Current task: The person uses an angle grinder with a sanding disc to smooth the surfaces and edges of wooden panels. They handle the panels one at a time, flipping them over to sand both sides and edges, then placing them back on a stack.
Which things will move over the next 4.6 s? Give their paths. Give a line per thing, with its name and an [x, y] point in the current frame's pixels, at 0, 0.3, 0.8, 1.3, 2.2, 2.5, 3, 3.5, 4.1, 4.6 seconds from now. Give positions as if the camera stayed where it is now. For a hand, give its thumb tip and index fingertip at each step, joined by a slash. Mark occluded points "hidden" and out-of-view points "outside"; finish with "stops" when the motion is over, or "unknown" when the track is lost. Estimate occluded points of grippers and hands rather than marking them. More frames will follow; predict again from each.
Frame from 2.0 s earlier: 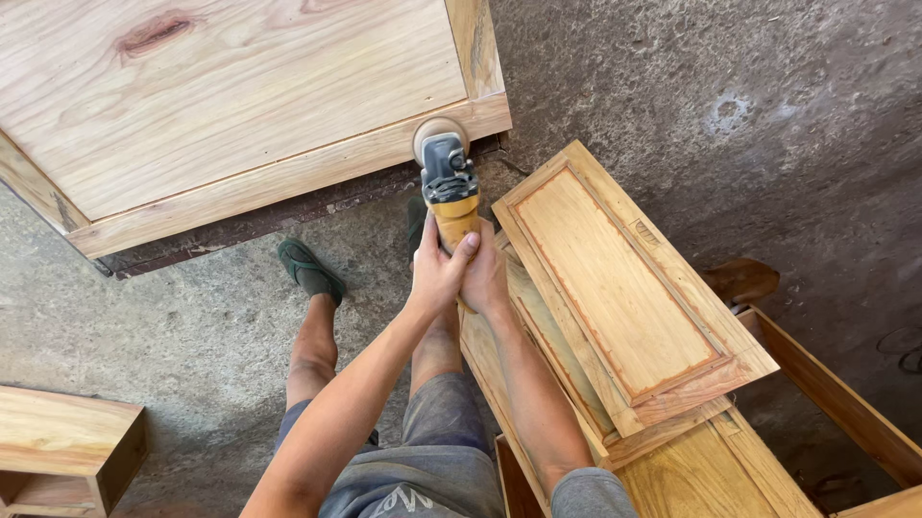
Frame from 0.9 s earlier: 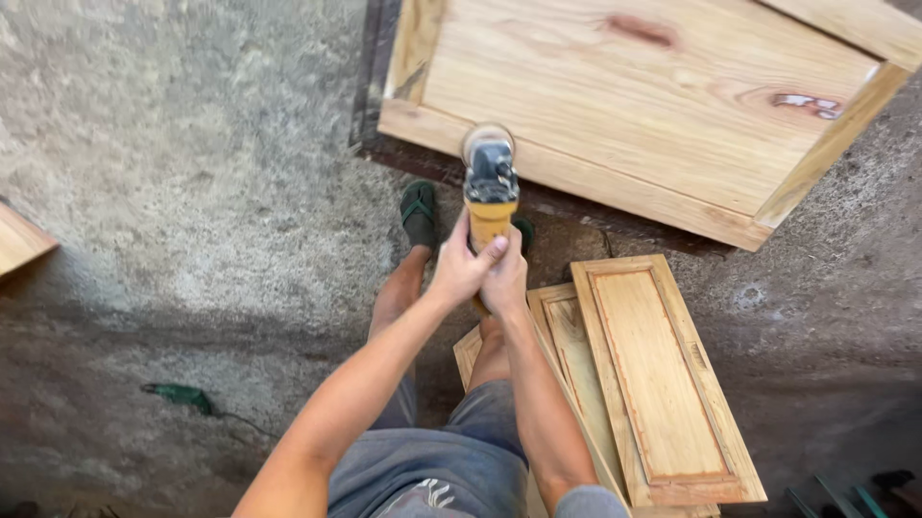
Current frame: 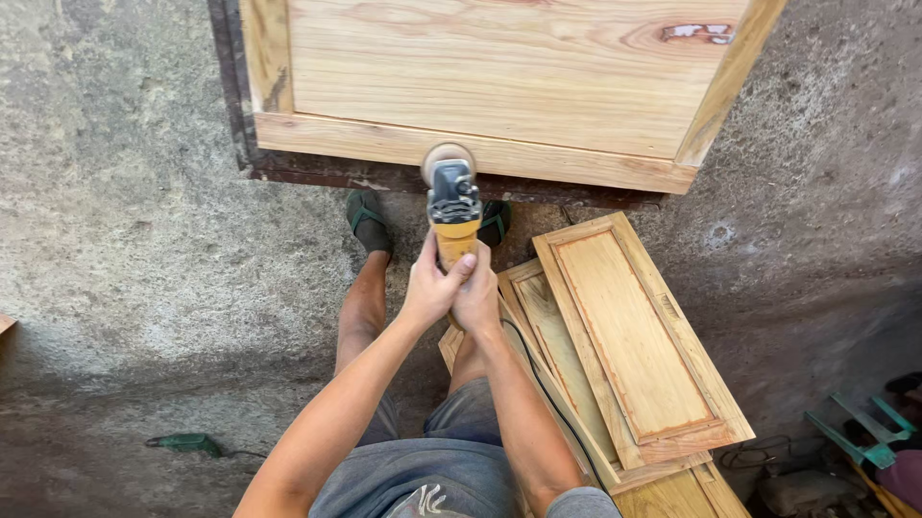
yellow angle grinder with sanding disc: [455, 222] [521, 225] [595, 229] [597, 224] [630, 215] [643, 214] [553, 200] [382, 182] [381, 196] [520, 208]
left hand: [474, 259]/[447, 222] [530, 260]/[496, 218] [619, 261]/[583, 222] [632, 259]/[596, 225] [660, 246]/[623, 214] [665, 247]/[628, 209] [578, 236]/[538, 199] [409, 215]/[379, 187] [412, 226]/[391, 200] [546, 241]/[510, 203]
right hand: [442, 262]/[465, 242] [506, 258]/[517, 242] [576, 262]/[593, 247] [581, 263]/[596, 244] [612, 250]/[623, 237] [627, 246]/[630, 236] [542, 242]/[558, 220] [391, 226]/[404, 199] [399, 232]/[411, 211] [506, 245]/[527, 226]

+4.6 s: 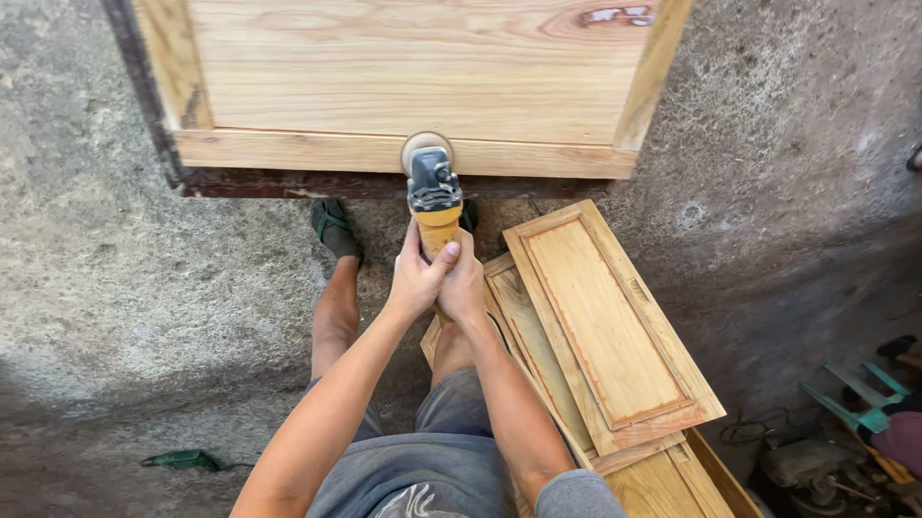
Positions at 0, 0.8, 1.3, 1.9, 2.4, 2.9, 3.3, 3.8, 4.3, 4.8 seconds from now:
yellow angle grinder with sanding disc: [435, 210] [602, 209] [607, 200] [485, 194] [304, 182] [317, 203] [322, 203] [494, 221] [563, 207] [568, 200]
left hand: [459, 245]/[426, 205] [634, 242]/[594, 203] [637, 235]/[596, 197] [511, 229]/[475, 194] [331, 223]/[300, 190] [324, 243]/[304, 202] [346, 242]/[331, 210] [508, 253]/[473, 212] [583, 244]/[547, 200] [603, 233]/[566, 203]
right hand: [424, 251]/[449, 228] [580, 244]/[598, 229] [587, 238]/[596, 229] [483, 237]/[499, 212] [317, 236]/[334, 206] [313, 248]/[333, 223] [324, 249]/[347, 220] [480, 251]/[496, 234] [545, 242]/[559, 229] [560, 237]/[572, 218]

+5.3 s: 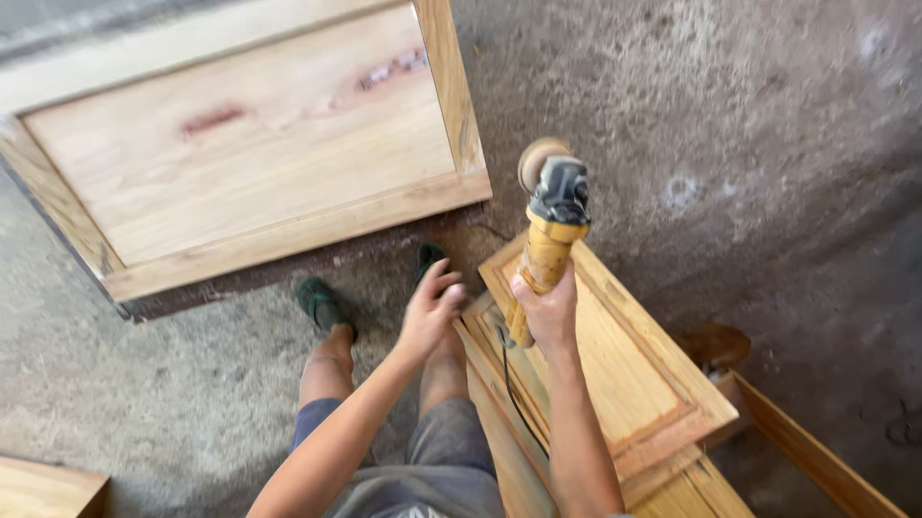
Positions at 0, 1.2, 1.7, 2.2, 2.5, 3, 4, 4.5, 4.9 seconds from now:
yellow angle grinder with sanding disc: [553, 227] [449, 284] [430, 271] [371, 292] [323, 326] [277, 331] [308, 318] [319, 314] [352, 309]
large pale wooden panel with reddish knots: [245, 144] [147, 89] [222, 144] [227, 208] [226, 231] stops
left hand: [457, 287]/[445, 258] [57, 174]/[77, 142] [245, 221]/[158, 221] [161, 230]/[101, 225] [295, 346]/[301, 318] [286, 376]/[262, 340] [323, 360]/[302, 325] [332, 354]/[309, 319] [363, 351]/[332, 312]
right hand: [517, 279]/[538, 254] [402, 318]/[427, 298] [400, 325]/[420, 298] [369, 347]/[382, 316] [333, 371]/[343, 333] [296, 365]/[301, 337] [318, 358]/[328, 332] [342, 349]/[352, 320] [361, 343]/[367, 317]

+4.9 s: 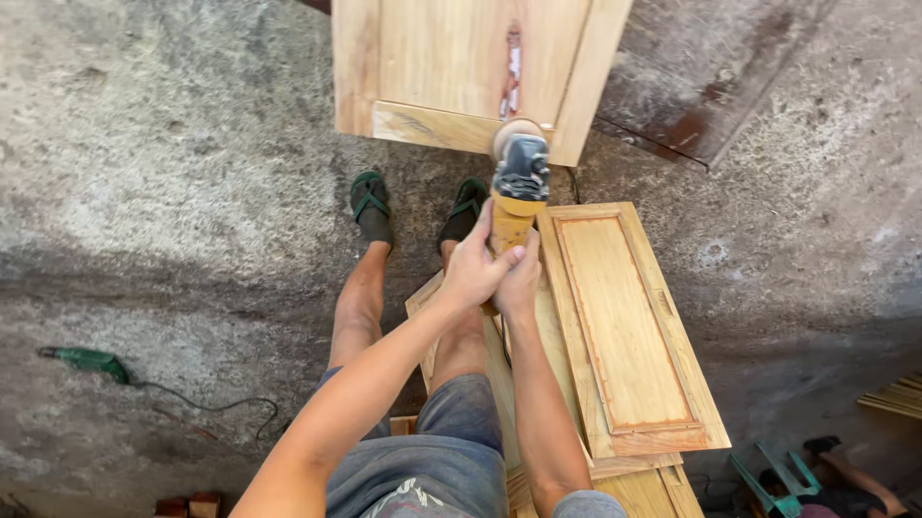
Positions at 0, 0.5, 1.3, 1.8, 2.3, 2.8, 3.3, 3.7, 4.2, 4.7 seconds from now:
yellow angle grinder with sanding disc: [516, 203] [386, 196] [601, 230] [616, 195] [594, 199] [597, 257] [580, 305] [569, 321] [596, 289] [538, 224]
large pale wooden panel with reddish knots: [475, 55] [475, 55] [475, 55] outside outside outside outside outside outside [540, 6]
left hand: [519, 250]/[487, 194] [420, 245]/[392, 203] [599, 274]/[576, 219] [349, 18]/outside outside outside outside outside/[611, 4] [511, 170]/[549, 135] [384, 109]/[435, 94]
right hand: [494, 241]/[513, 220] [394, 243]/[415, 214] [565, 263]/[581, 248] [569, 229]/[589, 216] [544, 219]/[565, 206] [554, 261]/[567, 258] [548, 298]/[562, 296] [538, 314]/[554, 311] [554, 297]/[571, 290] [493, 258]/[516, 239]

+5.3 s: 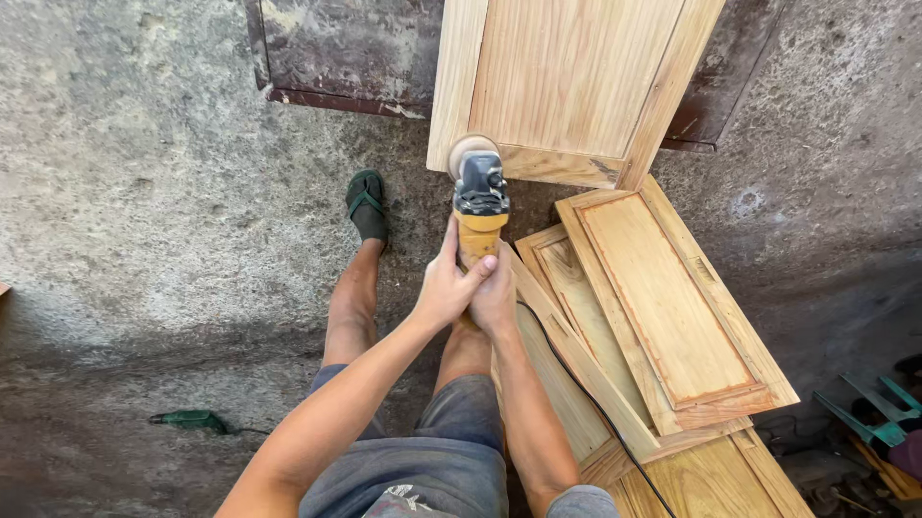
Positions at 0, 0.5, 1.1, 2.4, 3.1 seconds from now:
yellow angle grinder with sanding disc: [480, 216] [484, 215] [504, 215] [524, 206] [562, 208]
left hand: [492, 261]/[455, 213] [494, 255]/[458, 212] [447, 67]/[444, 18] [428, 51]/[468, 1] [428, 46]/outside
right hand: [463, 253]/[483, 231] [461, 257]/[485, 236] [473, 257]/[505, 234] [499, 245]/[528, 226] [535, 243]/[559, 231]

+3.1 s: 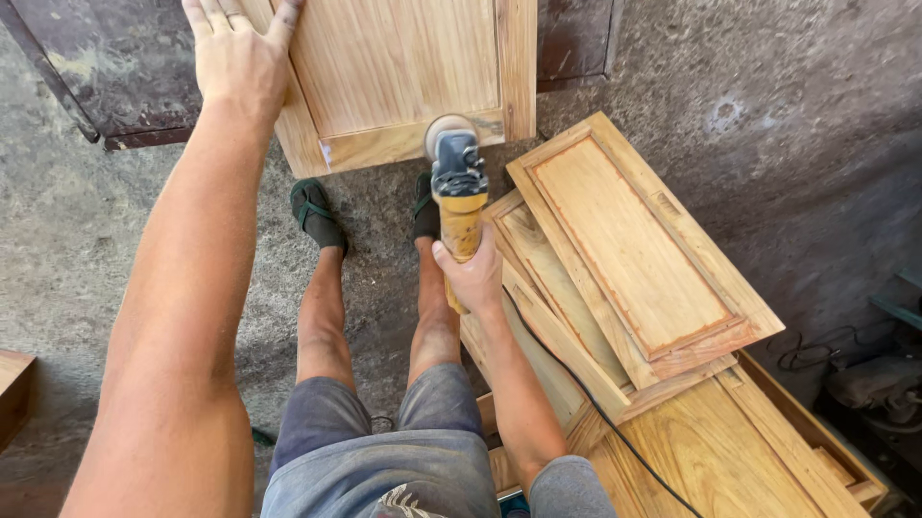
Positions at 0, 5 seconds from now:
left hand: [269, 57]/outside [254, 41]/outside

